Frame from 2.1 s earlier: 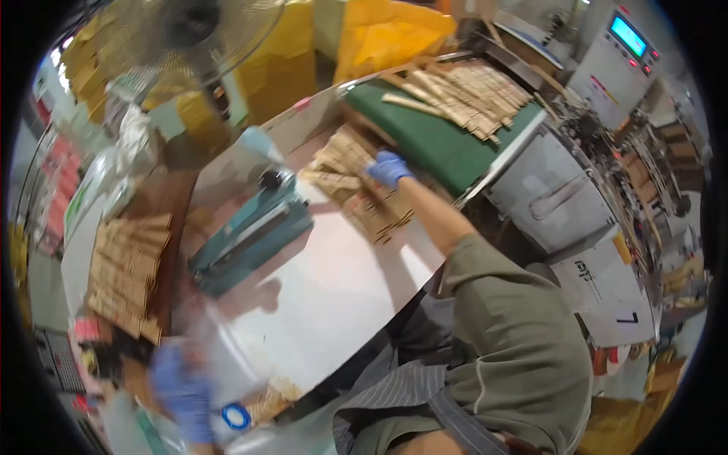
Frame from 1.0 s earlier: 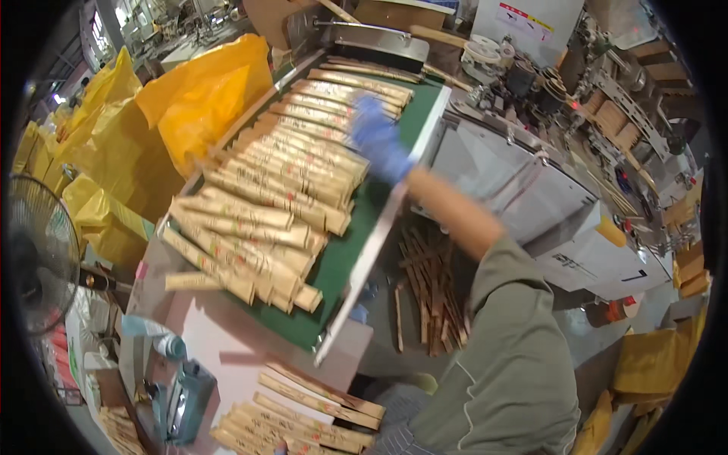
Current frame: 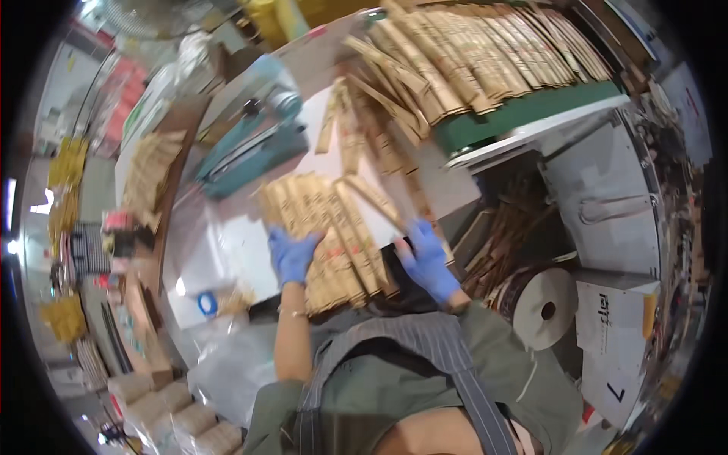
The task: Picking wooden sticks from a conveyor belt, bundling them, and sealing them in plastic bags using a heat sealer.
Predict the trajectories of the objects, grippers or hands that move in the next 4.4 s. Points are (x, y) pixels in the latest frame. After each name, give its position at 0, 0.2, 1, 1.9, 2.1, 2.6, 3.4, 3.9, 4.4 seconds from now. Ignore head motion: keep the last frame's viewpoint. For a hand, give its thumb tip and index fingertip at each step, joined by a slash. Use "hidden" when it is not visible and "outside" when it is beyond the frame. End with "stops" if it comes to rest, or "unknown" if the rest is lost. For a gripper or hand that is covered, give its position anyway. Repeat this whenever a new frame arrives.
bundle of paper-wrapped sticks: (324, 241) (311, 227) (264, 209) (330, 276) (327, 277) (334, 288) (201, 230) (271, 193) (292, 210)
small clear plastic bag: hidden hidden hidden (225, 236) (239, 244) (256, 233) (207, 228) (263, 178) (288, 203)
left hand: (315, 234)/(272, 224) (307, 216)/(275, 210) (289, 244)/(257, 200) (252, 243)/(252, 244) (223, 263)/(228, 267) (275, 283)/(262, 263) (147, 244)/(152, 244) (282, 199)/(258, 177) (248, 186)/(253, 180)
right hand: (412, 233)/(417, 216) (310, 208)/(327, 194) (249, 263)/(222, 179) (260, 246)/(268, 254) (258, 245)/(265, 252) (259, 248)/(258, 250) (208, 224)/(201, 213) (204, 140)/(209, 132) (256, 100)/(255, 102)

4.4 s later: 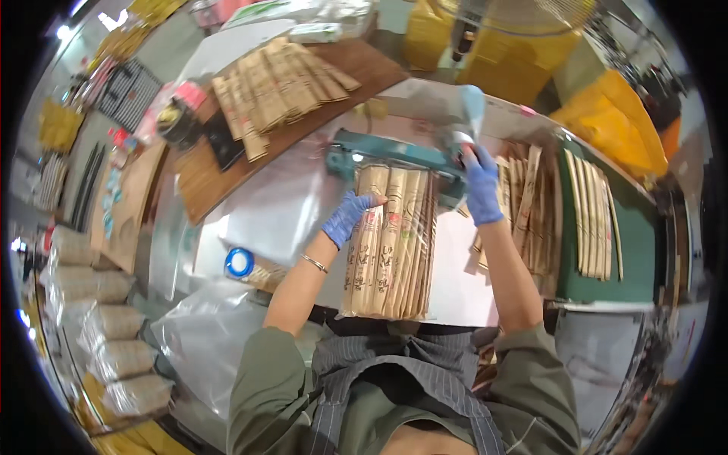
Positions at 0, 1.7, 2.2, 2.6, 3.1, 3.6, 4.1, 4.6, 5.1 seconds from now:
bundle of paper-wrapped sticks: (389, 242) (373, 242) stops
bundle of paper-wrapped sticks: (518, 205) (520, 217) (501, 219) (505, 228) (509, 276) (417, 343) (393, 336) (389, 338) (380, 371)
small clear plastic bag: (389, 233) (374, 237) stops
small clear plastic bag: hidden hidden hidden hidden hidden hidden (312, 209) (304, 230) (309, 246)
left hand: (385, 200)/(384, 193) (500, 207)/(485, 202) (519, 189)/(491, 173) (503, 227)/(502, 201) (486, 297)/(505, 241) (402, 298)/(409, 287) (358, 254)/(353, 255) (322, 288)/(321, 278) (327, 302)/(345, 276)
right hand: (465, 144)/(460, 143) (577, 224)/(596, 216) (530, 188)/(547, 194) (515, 230)/(515, 199) (491, 327)/(533, 242) (419, 283)/(394, 278) (371, 264)/(362, 260) (371, 265)/(364, 266) (347, 293)/(333, 290)

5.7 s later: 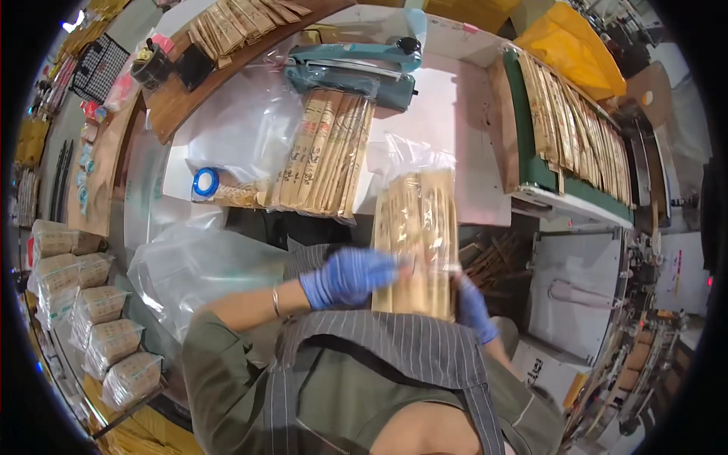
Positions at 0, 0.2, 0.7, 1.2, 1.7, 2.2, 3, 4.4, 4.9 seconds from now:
bundle of paper-wrapped sticks: (323, 154) (323, 154) (323, 154) (323, 154) (323, 154) (323, 154) (404, 235) (215, 261) (223, 298)
bundle of paper-wrapped sticks: (415, 245) (427, 134) (445, 114) (436, 119) (344, 142) (366, 138) (408, 220) (209, 254) (221, 289)
small clear plastic bag: (324, 149) (324, 149) (324, 149) (324, 149) (324, 149) (324, 149) (404, 235) (217, 256) (225, 295)
small clear plastic bag: (415, 210) (423, 158) (437, 137) (430, 101) (346, 136) (365, 131) (408, 209) (209, 254) (221, 289)
large clear bag with green print: (199, 273) (199, 273) (199, 273) (199, 273) (199, 273) (199, 273) (199, 273) (226, 316) (252, 320)
left hand: (386, 272)/(409, 263) (376, 115)/(389, 98) (426, 72)/(422, 71) (437, 144)/(442, 115) (346, 98)/(353, 105) (353, 99)/(350, 103) (393, 246)/(358, 206) (152, 339)/(128, 321) (162, 387)/(142, 367)
right hand: (459, 263)/(436, 261) (476, 177)/(475, 166) (464, 116)/(495, 77) (448, 56)/(458, 55) (397, 33)/(401, 29) (414, 49)/(417, 42) (430, 231)/(422, 221) (232, 260)/(197, 241) (258, 315)/(259, 300)

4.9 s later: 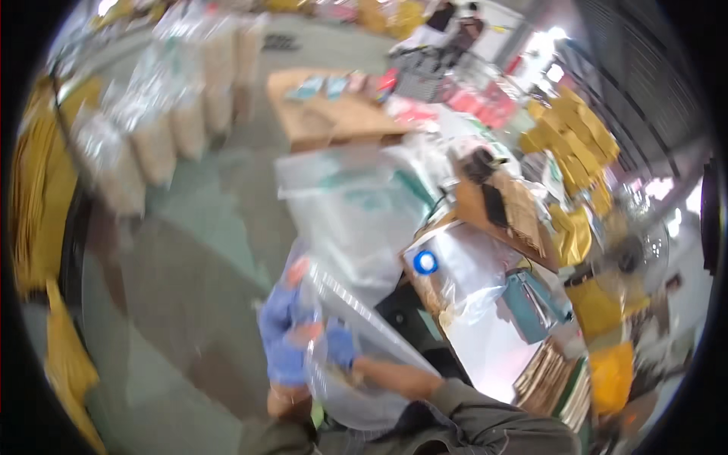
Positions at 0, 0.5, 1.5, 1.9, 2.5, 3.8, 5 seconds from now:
bundle of paper-wrapped sticks: (376, 337) (363, 354) hidden hidden hidden hidden hidden
bundle of paper-wrapped sticks: (371, 316) (341, 337) hidden hidden hidden hidden hidden
bundle of paper-wrapped sticks: (546, 381) (546, 381) (546, 381) (533, 378) (520, 383) (495, 392) (488, 396)
small clear plastic bag: (377, 337) (364, 354) hidden hidden hidden hidden hidden
small clear plastic bag: (371, 316) (341, 337) hidden hidden hidden hidden hidden
small clear plastic bag: hidden hidden hidden hidden hidden (468, 265) (476, 298)
large clear bag with green print: (358, 358) (351, 341) (412, 285) (402, 258) stops
teal heat sealer: (532, 301) (532, 301) (548, 311) (552, 307) stops
left hand: (316, 323)/(295, 267) (311, 305)/(302, 254) (484, 304)/(493, 281) (525, 371)/(522, 350) (545, 378)/(534, 355) (463, 271)/(463, 264) (470, 351)/(470, 345)
right hand: (314, 346)/(323, 338) (362, 393)/(350, 386) (547, 325)/(554, 325) (543, 385)/(554, 386) (543, 382)/(534, 373) (513, 353)/(500, 350) (514, 358)/(505, 357)

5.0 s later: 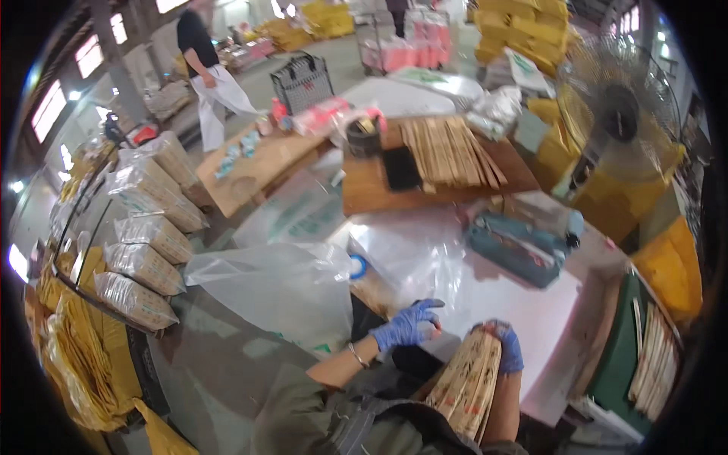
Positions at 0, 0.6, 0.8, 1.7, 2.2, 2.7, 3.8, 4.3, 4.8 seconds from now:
bundle of paper-wrapped sticks: (466, 381) (468, 389) (454, 383) (456, 368) (473, 375) (543, 298) (525, 309) (481, 293) hidden
small clear plastic bag: (421, 273) (428, 270) (429, 270) (438, 282) (470, 330) (530, 311) (522, 306) (484, 289) hidden
teal heat sealer: (518, 247) (518, 247) (518, 247) (518, 247) (518, 247) (518, 247) (513, 224) (516, 231) (548, 242)
left hand: (438, 333)/(439, 325) (431, 304)/(429, 299) (431, 298)/(436, 289) (437, 337)/(467, 326) (502, 358)/(508, 345) (509, 274)/(515, 260) (529, 290)/(530, 285) (474, 274)/(477, 268) (442, 255)/(442, 267)
right hand: (493, 325)/(483, 326) (497, 329)/(487, 327) (475, 321)/(466, 322) (474, 304)/(472, 280) (505, 371)/(498, 359) (570, 322)/(574, 320) (571, 201)/(574, 195) (559, 234)/(559, 230) unknown

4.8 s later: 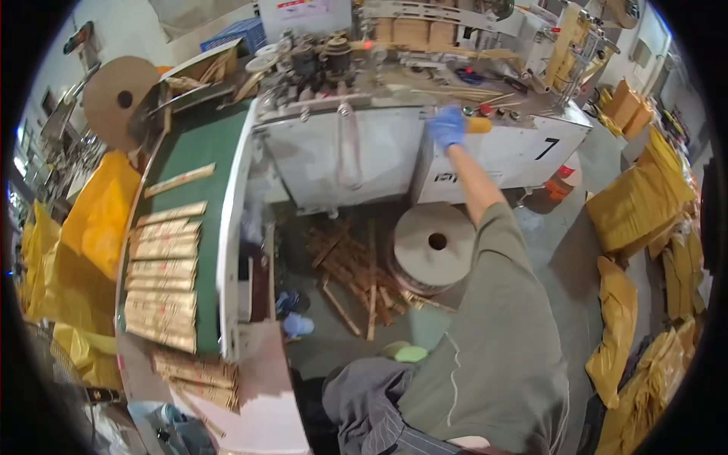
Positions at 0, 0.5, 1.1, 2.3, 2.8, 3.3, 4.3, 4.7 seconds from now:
bundle of paper-wrapped sticks: (199, 381) (199, 381) (199, 381) (197, 392) (184, 404) (304, 432) (316, 444) (306, 443)
left hand: outside outside outside (181, 396)/(169, 387) (217, 421)/(165, 403) outside outside outside
right hand: (424, 114)/(440, 115) (415, 128)/(425, 108) (189, 191)/(194, 171) (175, 390)/(169, 383) (193, 439)/(139, 399) outside outside outside

